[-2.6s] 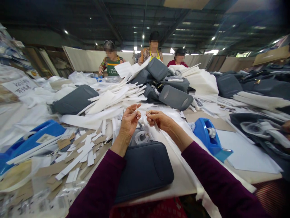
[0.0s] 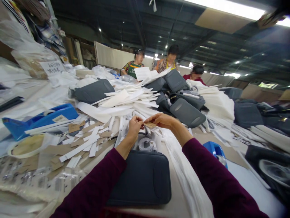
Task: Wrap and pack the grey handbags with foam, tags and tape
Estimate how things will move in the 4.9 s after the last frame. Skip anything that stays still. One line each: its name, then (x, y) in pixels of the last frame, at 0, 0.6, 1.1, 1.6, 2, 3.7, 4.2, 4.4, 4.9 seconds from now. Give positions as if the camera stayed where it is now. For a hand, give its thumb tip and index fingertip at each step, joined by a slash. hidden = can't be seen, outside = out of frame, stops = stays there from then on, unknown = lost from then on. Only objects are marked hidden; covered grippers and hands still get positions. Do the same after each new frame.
small hang tag with string: (150, 124) (147, 126) hidden hidden hidden (148, 119) (156, 120) (151, 124) hidden
left hand: (144, 123)/(142, 121) (141, 120)/(137, 117) (139, 122)/(140, 117) (143, 121)/(147, 116) (144, 122)/(148, 115) (145, 122)/(145, 123) (143, 127)/(148, 126) (146, 127)/(147, 128) (144, 130)/(147, 130)
right hand: (154, 126)/(147, 123) (147, 124)/(149, 126) (147, 128)/(146, 128) (146, 125)/(144, 126) (145, 126)/(143, 126) (149, 127)/(149, 122) (156, 121)/(157, 123) (153, 124)/(155, 126) unknown

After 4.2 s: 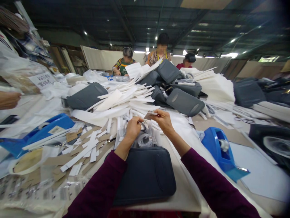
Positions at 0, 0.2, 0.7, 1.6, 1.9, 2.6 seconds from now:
small hang tag with string: (151, 115) (147, 120) hidden hidden hidden hidden

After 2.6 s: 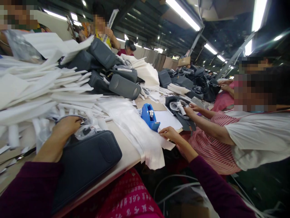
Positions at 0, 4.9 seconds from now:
right hand: (160, 136)/(159, 135) (109, 138)/(116, 138)

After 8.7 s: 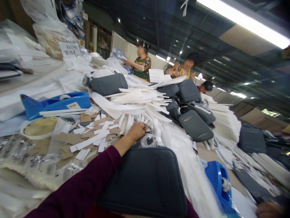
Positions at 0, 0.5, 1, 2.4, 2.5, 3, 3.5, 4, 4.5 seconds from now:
translucent white foam strip: hidden hidden outside (141, 169) (140, 172) (141, 171) (141, 171) (144, 161) (143, 163)
left hand: (145, 129)/(145, 132) (149, 132)/(147, 135) (151, 122)/(149, 126) (152, 132)/(148, 137) (151, 133)/(147, 137) (151, 133)/(148, 138) (140, 151)/(152, 140) (140, 150)/(150, 141) (143, 152)/(149, 154)

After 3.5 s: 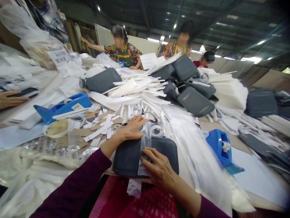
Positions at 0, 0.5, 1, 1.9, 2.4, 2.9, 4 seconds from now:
translucent white foam strip: (145, 147) (146, 139) (145, 141) (147, 137) (146, 153) (145, 152) (146, 150)
left hand: (140, 132)/(149, 121) (140, 131)/(147, 122) (143, 132)/(148, 133) (145, 153)/(154, 148) (145, 164)/(153, 156) (147, 170)/(154, 154) (145, 169)/(152, 157)
right hand: (148, 166)/(140, 160) (146, 164)/(141, 163) (145, 163)/(139, 162) (145, 166)/(140, 168) (139, 197)/(133, 189) (143, 202)/(140, 204) (148, 181)/(143, 185)

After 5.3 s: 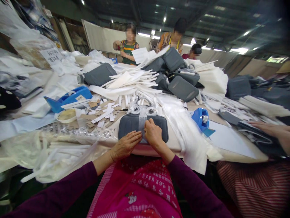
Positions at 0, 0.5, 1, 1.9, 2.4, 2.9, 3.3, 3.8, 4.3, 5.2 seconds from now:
dark grey handbag with wrapped handles: (143, 128) (143, 128) (143, 128) (143, 128) (143, 128) (143, 128) (143, 128) (142, 128) (141, 128) (147, 121)
translucent white foam strip: (143, 124) (145, 126) (145, 125) (143, 127) (144, 135) (143, 136) (144, 128) stops
left hand: (136, 144)/(146, 139) (134, 142)/(146, 138) (134, 142)/(145, 139) (136, 143)/(145, 139) (137, 144)/(145, 138) (139, 144)/(145, 140) (138, 143)/(146, 139) (131, 133)/(136, 127) (127, 124)/(123, 113) (164, 111)/(168, 112)
right hand: (148, 129)/(146, 128) (222, 121)/(219, 123) (214, 120)/(217, 120) (175, 133)/(174, 137) (141, 130)/(142, 131) unknown

